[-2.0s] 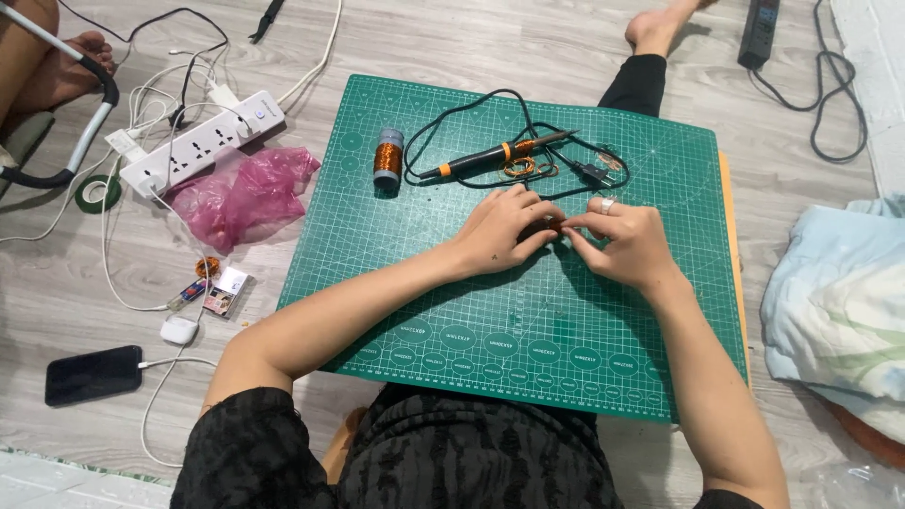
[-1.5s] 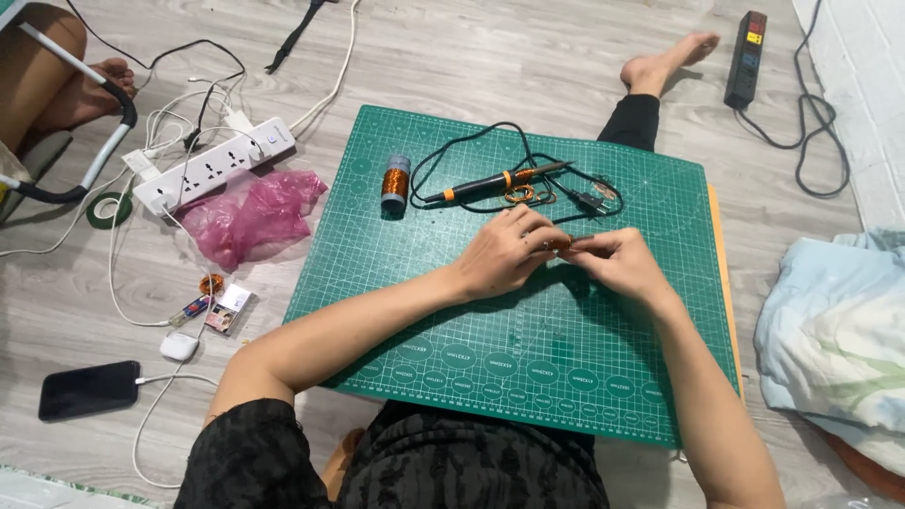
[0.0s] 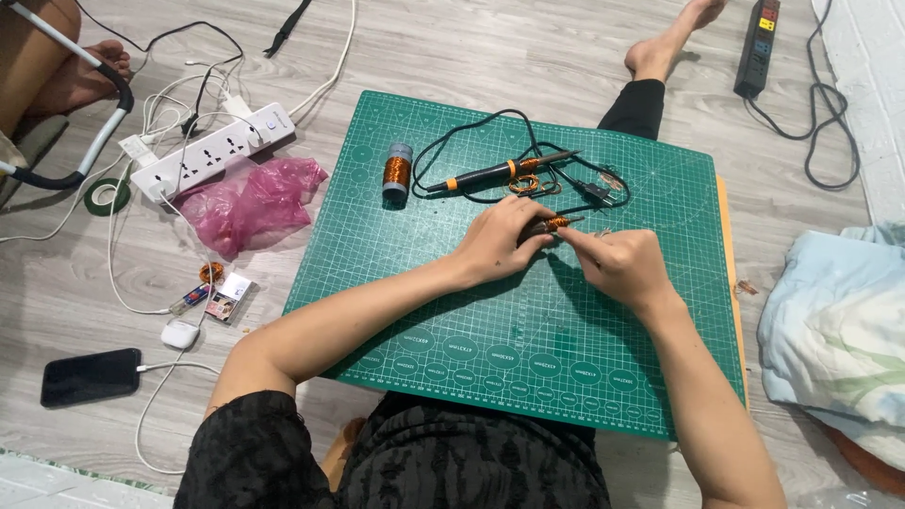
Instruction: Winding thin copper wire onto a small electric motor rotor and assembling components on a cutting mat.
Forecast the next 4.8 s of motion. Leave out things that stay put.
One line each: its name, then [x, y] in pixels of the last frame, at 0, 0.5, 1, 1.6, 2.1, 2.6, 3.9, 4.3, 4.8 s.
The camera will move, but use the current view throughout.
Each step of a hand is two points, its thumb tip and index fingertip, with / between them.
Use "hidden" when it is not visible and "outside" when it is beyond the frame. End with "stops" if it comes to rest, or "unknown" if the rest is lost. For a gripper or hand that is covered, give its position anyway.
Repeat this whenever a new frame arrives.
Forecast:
screwdriver wound with copper wire: [546, 225] [547, 221] [556, 261] [554, 234] [556, 252] [551, 222] [553, 244] [550, 224] [559, 254]
small loose copper wire coil: [747, 287] [735, 303] [714, 285] [698, 309] hidden hidden hidden hidden hidden
left hand: [549, 240]/[551, 217] [550, 232]/[555, 213] [554, 271]/[573, 234] [555, 246]/[565, 225] [553, 262]/[567, 235] [551, 232]/[559, 211] [553, 257]/[560, 228] [552, 236]/[551, 218] [558, 268]/[566, 250]
right hand: [586, 230]/[564, 232] [580, 240]/[567, 233] [582, 221]/[588, 227] [578, 251]/[576, 251] [582, 232]/[582, 239] [577, 242]/[574, 244] [578, 227]/[576, 234] stops

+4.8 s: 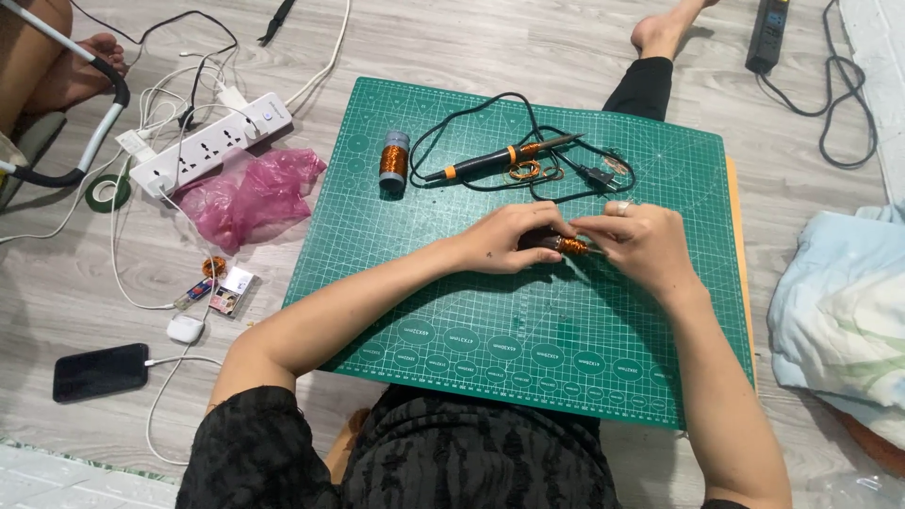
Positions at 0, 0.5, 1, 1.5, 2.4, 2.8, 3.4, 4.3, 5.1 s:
screwdriver wound with copper wire: [561, 243] [558, 241] [545, 197] [560, 251] [559, 253] [552, 253] [535, 268] stops
small loose copper wire coil: hidden hidden hidden hidden hidden hidden [584, 217] [570, 220] [566, 223]
left hand: [561, 258]/[569, 239] [559, 252]/[568, 224] [548, 204]/[554, 186] [562, 255]/[572, 245] [552, 258]/[562, 241] [560, 250]/[554, 237] [542, 240]/[565, 220] [553, 232]/[566, 214] [552, 233]/[562, 212]
right hand: [586, 220]/[580, 225] [580, 217]/[586, 228] [581, 217]/[574, 222] [590, 222]/[586, 224] [582, 217]/[589, 219] [575, 221]/[579, 224] [580, 220]/[582, 202] [571, 233]/[571, 210] [566, 236]/[568, 216]

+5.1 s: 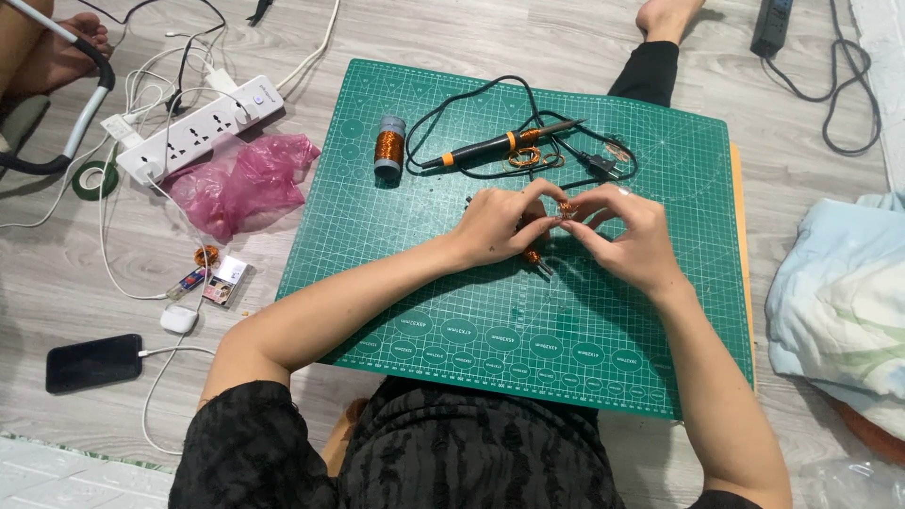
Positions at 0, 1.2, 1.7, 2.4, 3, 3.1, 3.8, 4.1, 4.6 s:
screwdriver wound with copper wire: [530, 254] [530, 254] [530, 254] [530, 254] [530, 254] [530, 254] [525, 246] [517, 252] [512, 257]
small loose copper wire coil: [567, 209] [568, 218] [568, 226] [558, 200] stops
left hand: [552, 219]/[563, 197] [550, 220]/[565, 186] [548, 223]/[569, 205] [544, 210]/[556, 203] [546, 199]/[556, 197] [547, 198]/[555, 195] [543, 188]/[553, 183] [545, 191]/[554, 184] [554, 207]/[560, 186]
right hand: [567, 222]/[569, 201] [599, 203]/[593, 159] [598, 207]/[602, 175] [600, 203]/[607, 173] [574, 211]/[573, 206] [573, 210]/[574, 206] [585, 203]/[596, 215] stops

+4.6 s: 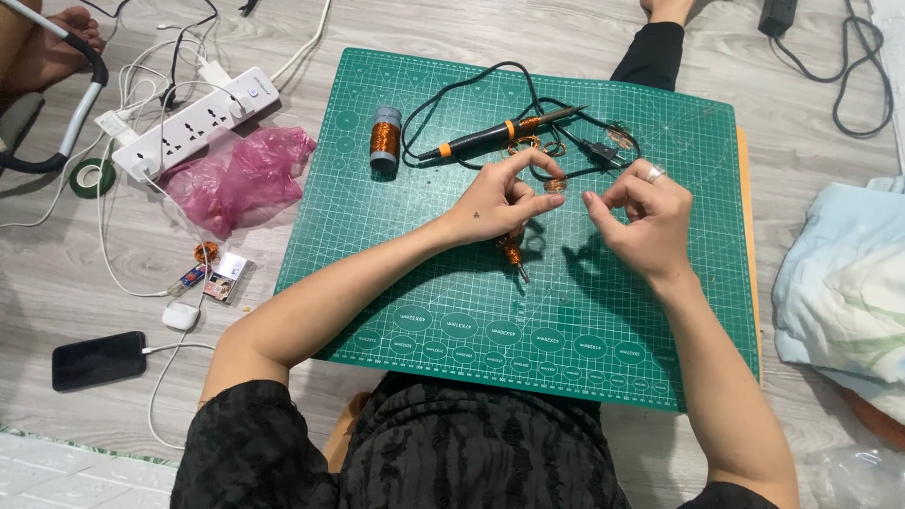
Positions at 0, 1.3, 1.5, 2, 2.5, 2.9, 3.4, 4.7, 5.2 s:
small loose copper wire coil: [556, 184] [558, 186] [560, 183] [563, 184] [568, 192] [566, 225] [572, 228] [561, 186] [556, 180]
left hand: [554, 198]/[560, 176] [549, 172]/[570, 161] [550, 177]/[570, 167] [557, 185]/[559, 189] [559, 197]/[561, 203] [562, 226]/[560, 228] [567, 227]/[566, 173] [558, 184]/[558, 182] [551, 177]/[555, 179]
right hand: [588, 190]/[601, 209] [578, 199]/[567, 199] [580, 197]/[569, 195] [576, 202]/[566, 201] [577, 202]/[570, 197] [570, 201]/[573, 201] [562, 198]/[567, 199] [587, 199]/[586, 199] [601, 195]/[596, 192]

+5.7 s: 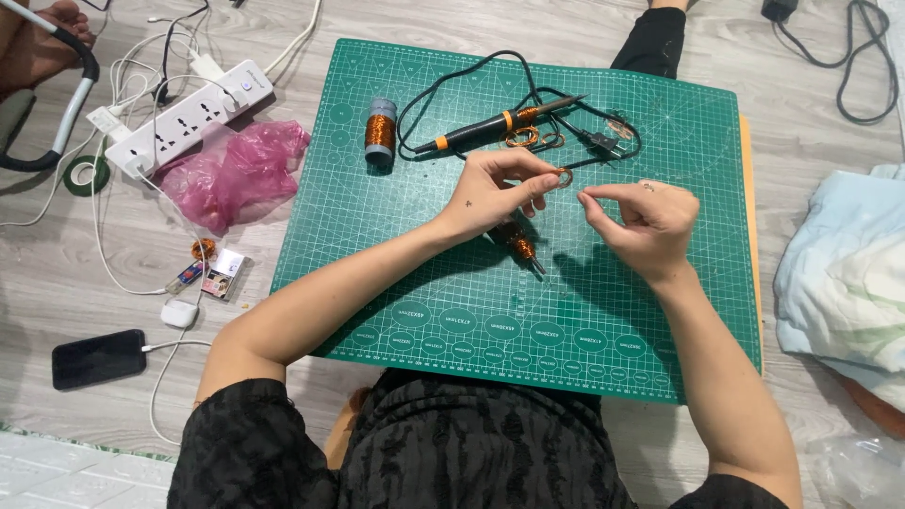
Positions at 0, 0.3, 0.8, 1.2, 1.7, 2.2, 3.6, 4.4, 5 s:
small loose copper wire coil: [561, 177] [566, 180] [565, 179] [568, 189] [557, 181] [548, 169] [547, 175] [561, 189] [581, 191]
left hand: [554, 181]/[559, 173] [558, 186]/[561, 175] [556, 186]/[559, 172] [558, 196]/[562, 185] [550, 181]/[560, 171] [547, 177]/[545, 166] [542, 184]/[540, 175] [555, 192]/[559, 179] [551, 208]/[570, 179]
right hand: [588, 191]/[588, 189] [587, 189]/[587, 187] [581, 187]/[580, 185] [576, 185]/[575, 190] [583, 187]/[585, 187] [722, 141]/[744, 127] [670, 148]/[706, 156] [567, 203]/[571, 170] [591, 185]/[583, 172]

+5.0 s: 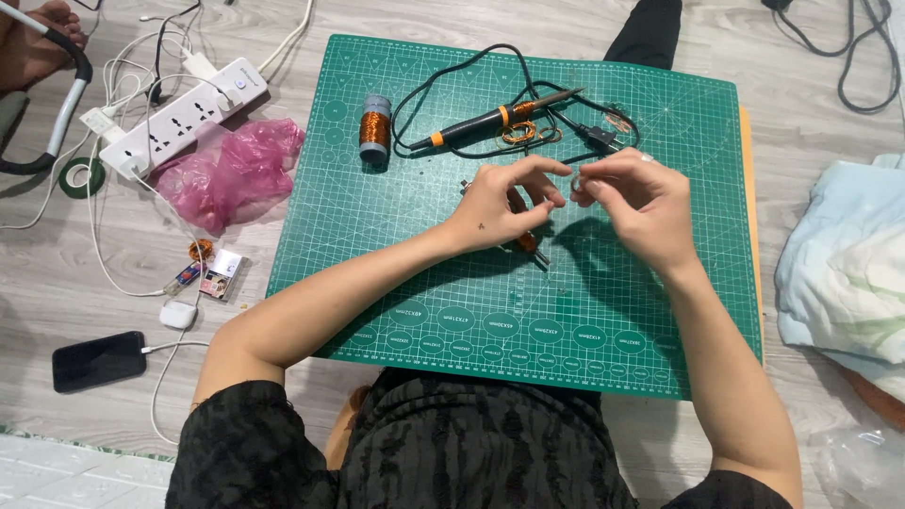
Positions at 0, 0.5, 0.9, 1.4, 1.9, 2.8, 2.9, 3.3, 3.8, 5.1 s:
screwdriver wound with copper wire: [525, 242] [529, 228] [529, 219] stops
small loose copper wire coil: [578, 185] [597, 205] [581, 191] [582, 186] [580, 183] [588, 191] [588, 191] [583, 198] [581, 199] [562, 192]
left hand: [548, 203]/[567, 173] [532, 183]/[562, 184] [556, 184]/[563, 184] [556, 181]/[564, 180] [546, 164]/[553, 164] [508, 135]/[519, 140] [510, 136]/[521, 142] [546, 161]/[552, 156] [550, 161]/[561, 165] [559, 185]/[572, 173]
right hand: [589, 179]/[580, 166] [600, 197]/[597, 198] [588, 201]/[591, 187] [583, 198]/[598, 177] [586, 194]/[592, 190] [592, 189]/[593, 167] [593, 189]/[593, 168] [588, 195]/[586, 169] [585, 192]/[580, 179] [572, 196]/[575, 182]

